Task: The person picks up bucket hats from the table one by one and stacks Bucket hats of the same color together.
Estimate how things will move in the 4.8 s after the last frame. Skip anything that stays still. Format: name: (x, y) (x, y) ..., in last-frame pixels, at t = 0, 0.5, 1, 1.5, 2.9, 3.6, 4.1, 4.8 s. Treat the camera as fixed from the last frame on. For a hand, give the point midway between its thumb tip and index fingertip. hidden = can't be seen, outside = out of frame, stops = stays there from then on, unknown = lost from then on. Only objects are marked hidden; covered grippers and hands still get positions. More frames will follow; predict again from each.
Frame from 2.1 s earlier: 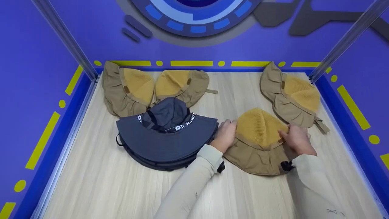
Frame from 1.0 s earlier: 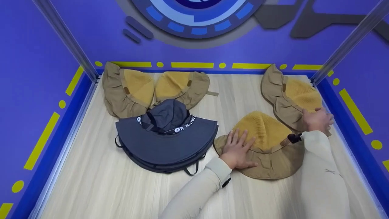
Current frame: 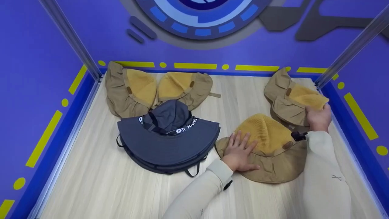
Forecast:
yellow and khaki bucket hat: (294, 101) (285, 94) (270, 108) (256, 132) (265, 147) (264, 146) (260, 144) (260, 145)
stack of dark gray bucket hats: (168, 137) (168, 137) (168, 137) (168, 137) (168, 137) (163, 139) (160, 141) (159, 142)
left hand: (260, 155) (257, 149) (231, 104) (225, 116) (237, 135) unknown
right hand: (312, 106) (304, 93) (295, 112) (282, 132) (293, 132) (254, 142) (250, 142) (250, 141)

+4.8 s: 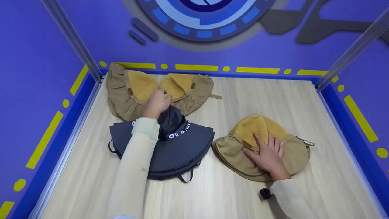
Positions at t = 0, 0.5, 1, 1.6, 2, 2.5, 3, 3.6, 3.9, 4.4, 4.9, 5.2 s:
yellow and khaki bucket hat: (186, 92) (186, 92) (187, 93) (193, 88) (199, 83) (207, 91) (218, 105) (244, 124) (257, 126) (269, 139) (264, 144) (264, 145)
left hand: (172, 97) (165, 100) (164, 100) (179, 91) (191, 83) (196, 91) (202, 108) (214, 121) (225, 120) (242, 135) (238, 143) (238, 142)

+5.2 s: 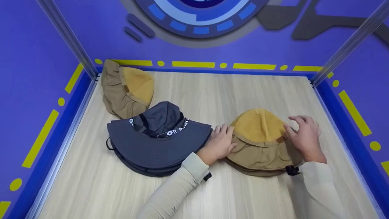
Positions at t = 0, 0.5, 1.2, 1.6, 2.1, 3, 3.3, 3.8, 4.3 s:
yellow and khaki bucket hat: (127, 89) (127, 89) (127, 89) (127, 89) (127, 89) (127, 87) (127, 87) (129, 85) (123, 80)
left hand: (236, 138) (228, 132) (143, 96) (110, 101) (105, 105) unknown
right hand: (285, 125) (251, 136) (250, 138) stops

